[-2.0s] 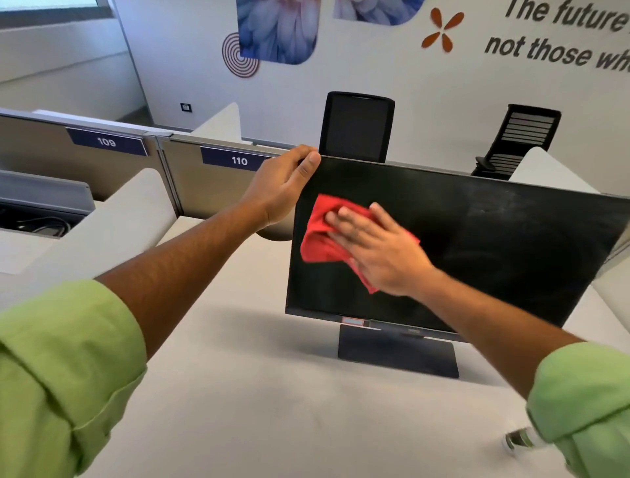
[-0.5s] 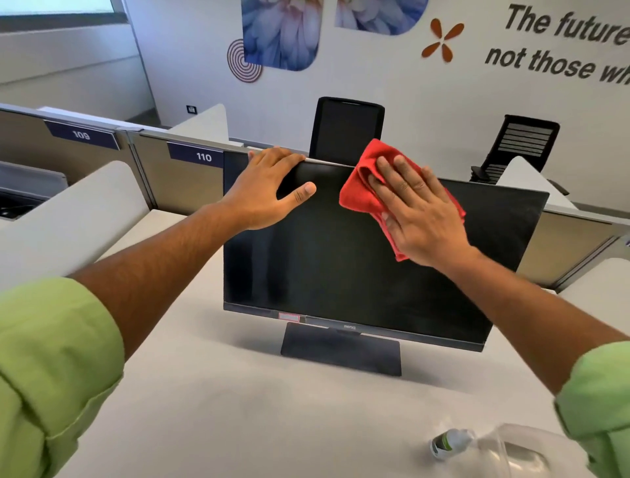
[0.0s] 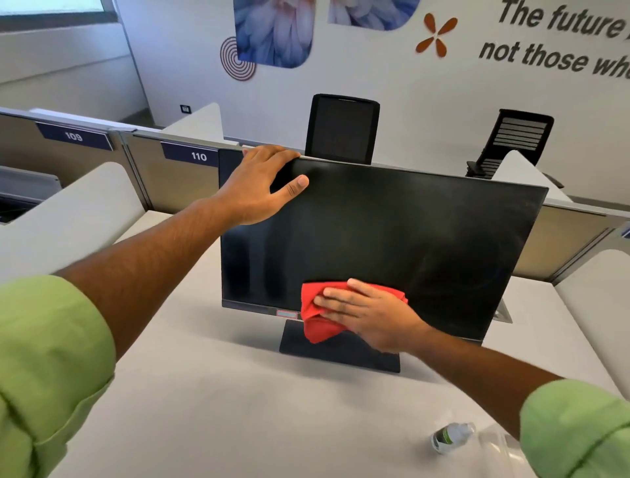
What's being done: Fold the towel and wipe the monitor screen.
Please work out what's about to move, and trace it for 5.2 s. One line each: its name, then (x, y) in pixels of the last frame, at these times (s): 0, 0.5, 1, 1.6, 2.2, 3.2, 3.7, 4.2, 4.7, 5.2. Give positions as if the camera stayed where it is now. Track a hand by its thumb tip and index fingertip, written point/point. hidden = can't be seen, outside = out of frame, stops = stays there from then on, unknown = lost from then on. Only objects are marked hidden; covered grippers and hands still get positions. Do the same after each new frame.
red towel: (335, 307) (360, 234) (393, 212) (374, 320) (391, 257) (388, 203) (484, 209) (450, 210) (420, 210) (510, 220)
left hand: (304, 178)/(296, 154) (304, 173)/(297, 154) (301, 174)/(298, 153) (307, 173)/(300, 153) (309, 177)/(300, 154) (368, 194)/(356, 156) (377, 187)/(362, 161) (374, 187)/(361, 159) (372, 188)/(360, 160) (372, 192)/(360, 161)
right hand: (354, 318)/(321, 302) (361, 258)/(351, 226) (402, 230)/(386, 199) (399, 334)/(362, 318) (390, 281)/(386, 249) (358, 221)/(377, 187) (481, 212)/(515, 193) (444, 217)/(471, 186) (408, 224)/(423, 189) (505, 225)/(545, 217)

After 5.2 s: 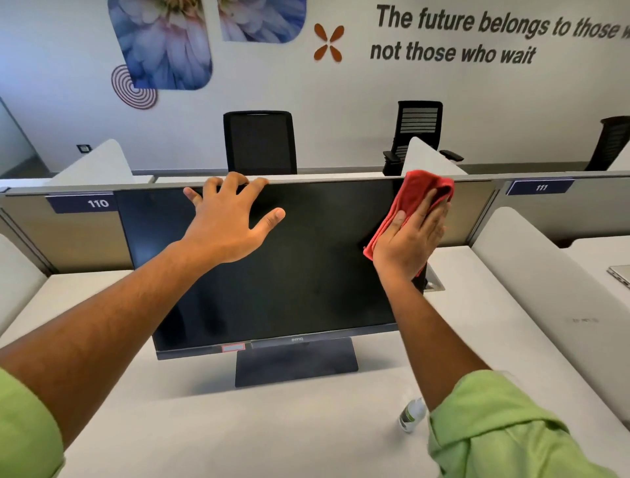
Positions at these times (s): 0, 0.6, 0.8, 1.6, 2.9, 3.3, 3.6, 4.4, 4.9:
red towel: (411, 205) (403, 280) (402, 295) (387, 314) (255, 384) (310, 365) (297, 355) (431, 218) (403, 210)
left hand: (280, 209)/(265, 179) (281, 209)/(266, 178) (282, 210)/(267, 178) (285, 215)/(266, 180) (273, 228)/(262, 185) (275, 336)/(264, 313) (288, 320)/(285, 311) (302, 182)/(293, 160) (304, 185)/(297, 188)
right hand: (408, 210)/(438, 196) (400, 282)/(426, 279) (398, 296)/(424, 295) (374, 318)/(407, 314) (269, 364)/(256, 358) (327, 344)/(305, 342) (352, 329)/(352, 315) (417, 226)/(458, 198) (375, 212)/(411, 188)

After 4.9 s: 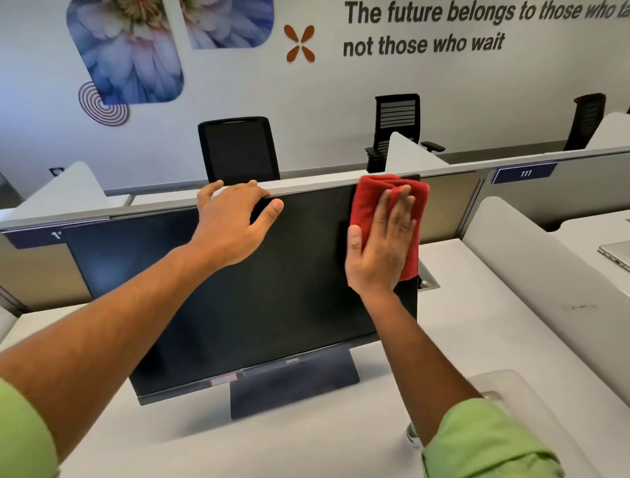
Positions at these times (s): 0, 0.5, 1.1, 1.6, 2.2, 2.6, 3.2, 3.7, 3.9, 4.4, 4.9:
red towel: (387, 215) (395, 205) (404, 206) (394, 209) (388, 210) (397, 241) (388, 284) (396, 246) (390, 306) (383, 324) (380, 329)
left hand: (277, 200)/(271, 202) (275, 201)/(272, 198) (284, 226)/(271, 190) (283, 220)/(273, 191) (283, 219)/(269, 191) (285, 219)/(272, 192) (281, 220)/(268, 197) (286, 218)/(270, 194) (288, 220)/(272, 195) (285, 222)/(268, 198) (283, 223)/(266, 200)
right hand: (358, 220)/(393, 191) (375, 201)/(403, 174) (388, 201)/(421, 178) (376, 203)/(403, 177) (367, 205)/(396, 177) (390, 231)/(424, 221) (392, 271)/(423, 271) (381, 241)/(415, 227) (377, 303)/(406, 297) (385, 313)/(415, 316) (379, 316)/(410, 318)

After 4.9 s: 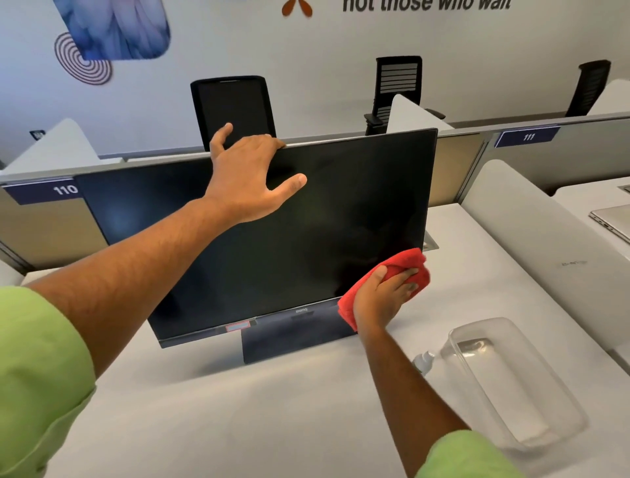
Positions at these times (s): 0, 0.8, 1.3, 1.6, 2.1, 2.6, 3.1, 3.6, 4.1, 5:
red towel: (386, 281) (387, 279) (382, 282) (311, 305) (384, 283) (293, 310) (413, 164) (311, 261) (393, 153) (398, 145)
left hand: (301, 170)/(281, 150) (303, 168)/(280, 147) (306, 170)/(282, 148) (308, 170)/(283, 148) (307, 173)/(283, 146) (303, 173)/(280, 147) (300, 174)/(282, 146) (288, 185)/(283, 146) (288, 186)/(286, 147) (278, 195)/(284, 146)
right hand: (385, 269)/(414, 271) (395, 265)/(421, 265) (385, 269)/(410, 269) (303, 300)/(336, 291) (388, 264)/(415, 268) (280, 303)/(318, 292) (398, 166)/(424, 140) (292, 287)/(273, 264) (368, 164)/(379, 127) (379, 161)/(392, 124)

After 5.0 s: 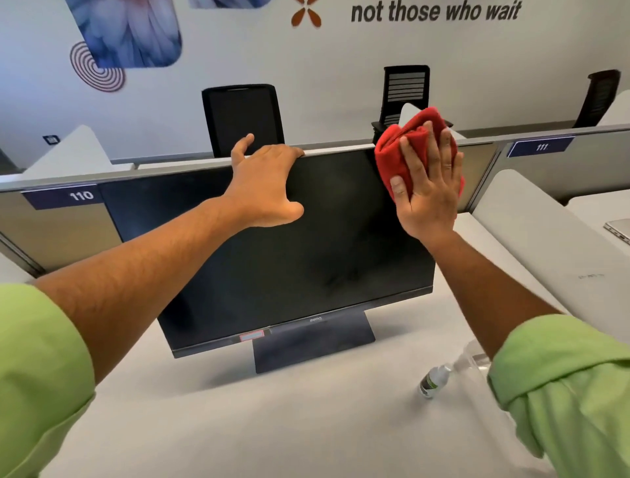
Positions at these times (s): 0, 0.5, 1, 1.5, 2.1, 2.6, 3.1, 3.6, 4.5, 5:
red towel: (415, 156) (393, 268) (273, 310) (375, 213) (245, 202) (168, 224) (191, 315) (214, 226) (273, 329) (319, 165)
left hand: (295, 205)/(301, 156) (295, 207)/(301, 155) (292, 206)/(298, 152) (96, 174)/(120, 171) (73, 172)/(131, 169) (68, 174)/(123, 177) (95, 184)/(119, 179) (99, 182)/(123, 177) stops
right hand: (395, 171)/(410, 135) (380, 266)/(402, 256) (251, 327)/(259, 298) (356, 212)/(382, 178) (218, 198)/(247, 163) (135, 248)/(127, 210) (175, 337)/(141, 318) (208, 238)/(204, 208) (260, 357)/(236, 356) (312, 181)/(295, 164)

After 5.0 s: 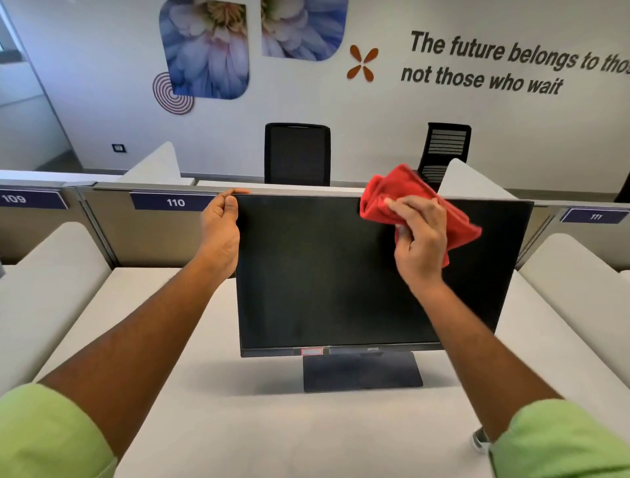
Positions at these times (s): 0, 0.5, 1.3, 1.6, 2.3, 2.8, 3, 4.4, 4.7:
red towel: (413, 207) (372, 355) (394, 357) (494, 261) (443, 337) (309, 362) (448, 279) (270, 307) (276, 354)
right hand: (402, 220)/(391, 203) (367, 367)/(343, 362) (372, 361)/(369, 350) (507, 273)/(493, 248) (442, 344)/(440, 329) (320, 360)/(305, 339) (442, 292)/(456, 260) (248, 331)/(237, 291) (253, 399)/(236, 349)

